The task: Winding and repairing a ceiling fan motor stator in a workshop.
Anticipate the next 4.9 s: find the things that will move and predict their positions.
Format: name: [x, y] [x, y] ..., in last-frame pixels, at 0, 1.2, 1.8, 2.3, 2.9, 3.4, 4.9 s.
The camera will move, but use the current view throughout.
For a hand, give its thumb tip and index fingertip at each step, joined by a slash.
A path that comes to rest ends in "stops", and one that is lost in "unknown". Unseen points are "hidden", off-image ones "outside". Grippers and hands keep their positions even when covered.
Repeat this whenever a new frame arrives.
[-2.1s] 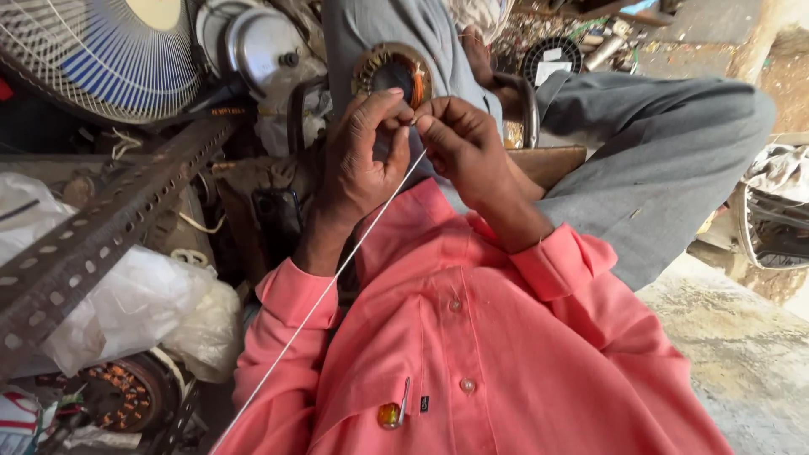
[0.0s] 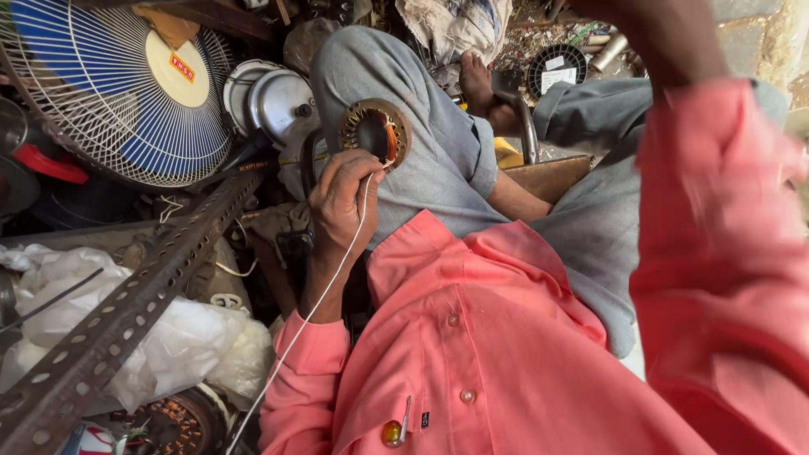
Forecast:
orange-handled scissors: hidden [417, 197] [404, 191] [405, 194] [388, 229] [407, 244] [423, 244]
long white string: [310, 313] [325, 300] [315, 316] [314, 314] [263, 340] [213, 380] [213, 380]
left hand: [380, 166]/[374, 163] [385, 157]/[379, 156] [377, 160]/[373, 161] [377, 162]/[376, 161] [354, 255]/[355, 255] [352, 213]/[347, 203] [382, 174]/[370, 171]
right hand: [552, 47]/[556, 30] [435, 219]/[398, 200] [415, 216]/[386, 186] [415, 219]/[383, 187] [430, 254]/[405, 231] [432, 249]/[442, 253] [394, 132]/[364, 140]

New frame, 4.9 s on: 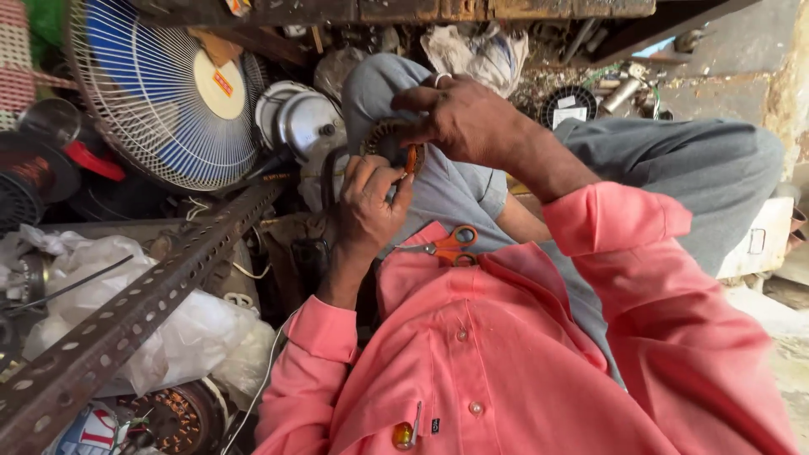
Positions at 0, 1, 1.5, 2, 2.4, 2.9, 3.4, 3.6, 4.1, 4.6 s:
round motor stator with copper winding: [393, 147] [425, 160] [476, 215] [535, 234] [462, 201] [412, 177] [419, 180] [416, 173] [414, 166] [416, 188]
left hand: [408, 176]/[397, 172] [418, 178]/[435, 130] [484, 244]/[487, 168] [523, 294]/[535, 223] [455, 237]/[456, 226] [386, 196]/[387, 191] [398, 200]/[396, 195] [388, 204]/[390, 177] [383, 197]/[389, 171] [374, 197]/[379, 183]
right hand: [423, 137]/[394, 143] [492, 176]/[508, 131] [511, 214]/[494, 178] [557, 222]/[520, 202] [475, 193]/[455, 172] [425, 207]/[405, 185] [415, 202]/[407, 183] [418, 201]/[404, 186] [417, 198]/[410, 182] [437, 205]/[404, 192]

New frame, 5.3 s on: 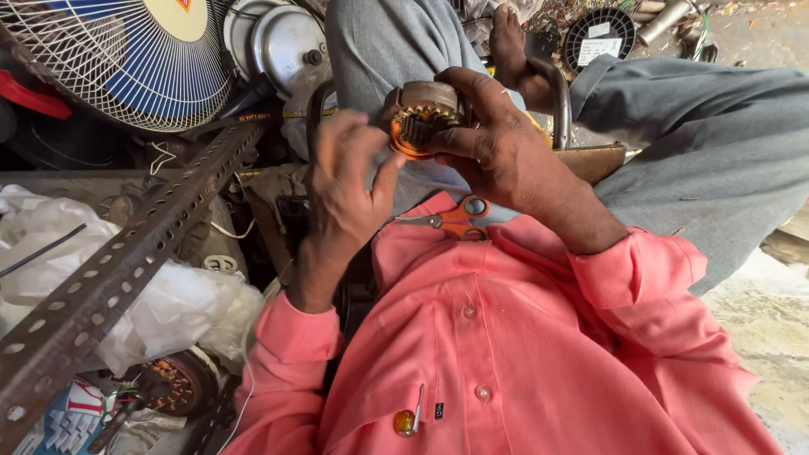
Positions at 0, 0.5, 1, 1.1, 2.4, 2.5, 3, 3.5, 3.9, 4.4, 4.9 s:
round motor stator with copper winding: [425, 119] [424, 114] [426, 106] [427, 103] [403, 112] [391, 116] [401, 107] [402, 107] [396, 116] [394, 119] hidden
left hand: [393, 145]/[376, 136] [396, 144]/[393, 137] [395, 129]/[400, 119] [396, 127]/[402, 114] [384, 154]/[390, 135] [389, 161]/[390, 131] [402, 142]/[391, 122] [401, 161]/[394, 128] [374, 166]/[361, 115] [394, 139]/[373, 107] unknown
right hand: [440, 165]/[421, 140] [434, 158]/[423, 130] [428, 161]/[415, 132] [420, 163]/[418, 131] [408, 178]/[404, 138] [409, 168]/[401, 130] [412, 151]/[409, 124] [407, 161]/[405, 129] [448, 162]/[458, 104] [386, 284]/[369, 234] [282, 396]/[222, 390]

